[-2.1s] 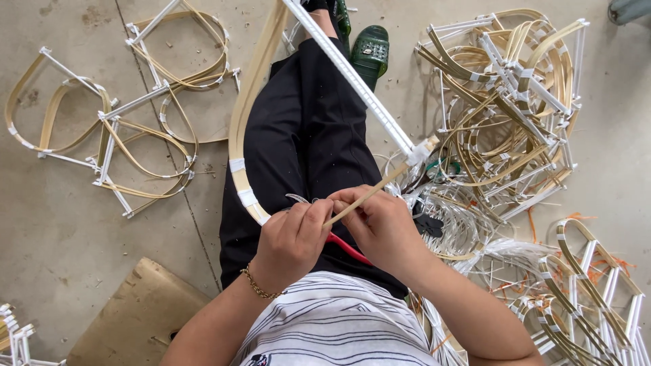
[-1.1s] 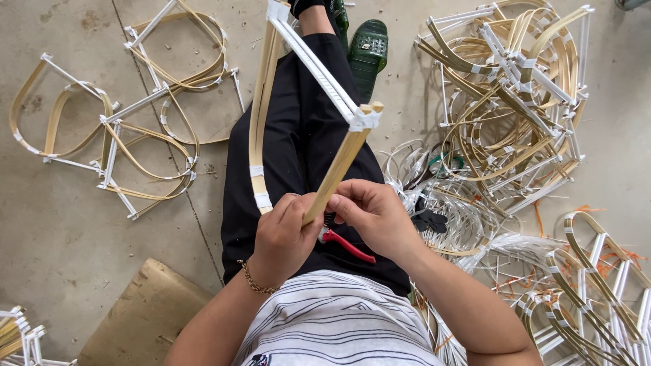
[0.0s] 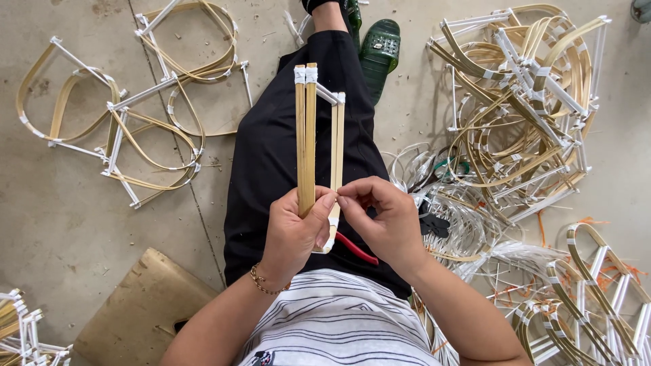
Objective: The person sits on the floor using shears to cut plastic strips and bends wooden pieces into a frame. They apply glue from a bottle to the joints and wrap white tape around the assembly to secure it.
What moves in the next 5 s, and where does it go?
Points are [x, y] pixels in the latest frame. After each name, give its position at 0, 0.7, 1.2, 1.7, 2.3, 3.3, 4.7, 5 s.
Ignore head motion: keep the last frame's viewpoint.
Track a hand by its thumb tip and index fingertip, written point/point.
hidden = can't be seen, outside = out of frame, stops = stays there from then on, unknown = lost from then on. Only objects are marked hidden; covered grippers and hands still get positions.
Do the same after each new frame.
U-shaped bamboo frame with white crossbar: [307, 163] [304, 171] [302, 167] [301, 169] [318, 164] [361, 173] [376, 189] [371, 184]
left hand: [328, 197]/[336, 201] [321, 189]/[328, 197] [323, 188]/[331, 195] [323, 189]/[331, 196] [333, 198]/[338, 206] [330, 212]/[340, 232] [340, 241]/[348, 248] [337, 238]/[346, 245]
right hand: [343, 199]/[343, 192] [338, 199]/[338, 187] [340, 195]/[340, 186] [336, 200]/[337, 189] [360, 192]/[356, 190] [354, 222]/[359, 214] [352, 245]/[360, 239] [347, 244]/[353, 236]

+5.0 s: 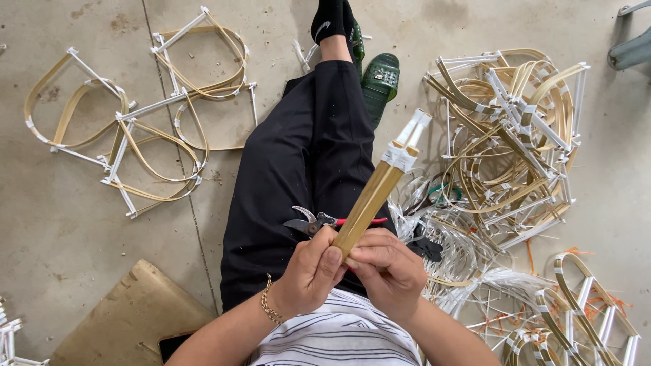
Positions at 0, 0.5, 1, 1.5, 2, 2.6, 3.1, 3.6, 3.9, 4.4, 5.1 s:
U-shaped bamboo frame with white crossbar: [370, 201] [353, 187] [348, 186] [351, 185] [354, 185] [356, 184] [355, 182] [353, 180] [353, 180] [344, 182] [340, 179]
left hand: [338, 252]/[344, 260] [335, 239]/[343, 246] [333, 238]/[341, 247] [332, 235]/[345, 246] [333, 236]/[348, 246] [337, 238]/[345, 247] [335, 232]/[344, 245] [332, 225]/[342, 242] [333, 226]/[342, 243] [321, 208]/[341, 222] [313, 204]/[327, 226]
right hand: [345, 259]/[352, 250] [347, 246]/[349, 237] [344, 245]/[347, 235] [347, 239]/[351, 230] [350, 236]/[355, 229] [350, 237]/[356, 231] [353, 236]/[352, 229] [353, 230]/[349, 224] [352, 231]/[348, 223] [341, 215]/[340, 210] [339, 214]/[333, 210]

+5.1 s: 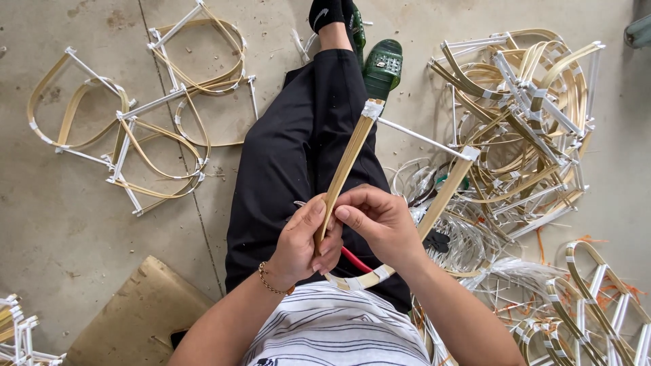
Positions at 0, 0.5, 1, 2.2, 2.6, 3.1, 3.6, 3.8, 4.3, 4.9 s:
U-shaped bamboo frame with white crossbar: [343, 175] [349, 174] [347, 175] [343, 176] [343, 180] [337, 181] [329, 179] [294, 173] [337, 161] [394, 211]
left hand: [316, 201]/[329, 223] [322, 203]/[340, 222] [323, 205]/[346, 220] [319, 204]/[333, 226] [321, 209]/[334, 229] [313, 200]/[325, 223] [300, 201]/[308, 225] [270, 194]/[270, 213] [288, 162]/[315, 160] [372, 215]/[394, 192]
right hand: [342, 211]/[336, 206] [346, 213]/[342, 209] [345, 214]/[341, 212] [340, 215]/[337, 209] [341, 216]/[337, 210] [346, 213]/[338, 207] [472, 228]/[490, 190] [432, 214]/[418, 191] [471, 250]/[462, 224] [560, 319]/[548, 275]

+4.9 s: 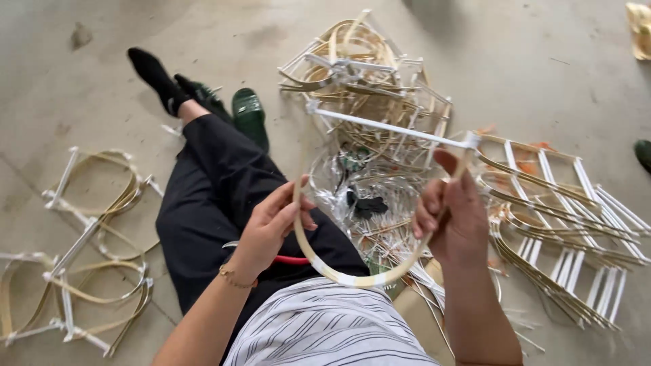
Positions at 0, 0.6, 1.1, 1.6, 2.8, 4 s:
left hand: [293, 203]/[303, 176] [299, 218]/[316, 193] [304, 223]/[321, 201] [305, 223]/[320, 204] [306, 217]/[320, 198] [296, 209]/[312, 196]
right hand: [458, 181]/[437, 157] [493, 199]/[469, 165] [502, 201]/[477, 160] [505, 227]/[488, 178] [493, 201]/[475, 161] [454, 161]/[436, 145]

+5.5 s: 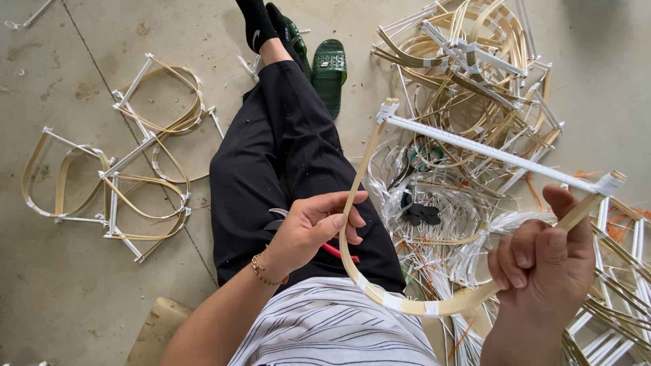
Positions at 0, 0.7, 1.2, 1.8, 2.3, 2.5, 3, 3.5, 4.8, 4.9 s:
U-shaped bamboo frame with white crossbar: [357, 183] [355, 185] [355, 180] [301, 134] [303, 127] [315, 138] [343, 161] [351, 166] [355, 171] [354, 171]
white glue bottle with red nozzle: hidden hidden hidden outside outside outside [433, 202] [406, 172] [398, 177] [396, 177]
left hand: [343, 217]/[362, 196] [342, 219]/[361, 198] [342, 215]/[358, 187] [299, 189]/[305, 167] [290, 186]/[297, 164] [304, 196]/[308, 174] [338, 217]/[337, 187] [338, 235]/[342, 197] [346, 237]/[349, 198] [345, 238]/[348, 198]
right hand: [565, 237]/[545, 197] [565, 236]/[547, 196] [551, 213]/[531, 181] [533, 233]/[573, 204] outside outside [462, 196]/[438, 187] [416, 169]/[412, 161] [395, 190]/[412, 161] [393, 192]/[410, 161]

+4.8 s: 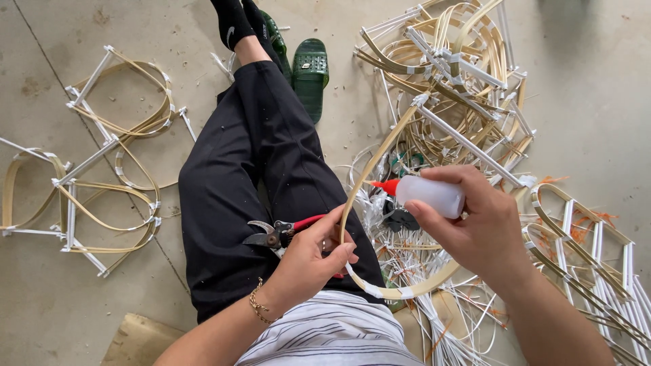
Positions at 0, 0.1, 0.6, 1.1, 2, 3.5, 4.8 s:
U-shaped bamboo frame with white crossbar: [361, 178] [360, 178] [360, 180] [310, 124] [301, 121] [357, 148] [368, 135]
white glue bottle with red nozzle: [424, 195] [422, 196] [464, 184] [505, 224] [463, 254] hidden hidden
left hand: [352, 249]/[352, 206] [351, 249]/[351, 206] [352, 246]/[352, 206] [311, 207]/[307, 173] [302, 195]/[300, 168] [337, 230]/[340, 192] [354, 217]/[356, 184]
right hand: [411, 204]/[429, 175] [409, 206]/[428, 175] [476, 189]/[462, 171] [490, 229]/[507, 219] [451, 252]/[470, 256] [529, 180]/[512, 157] [521, 163]/[502, 141]

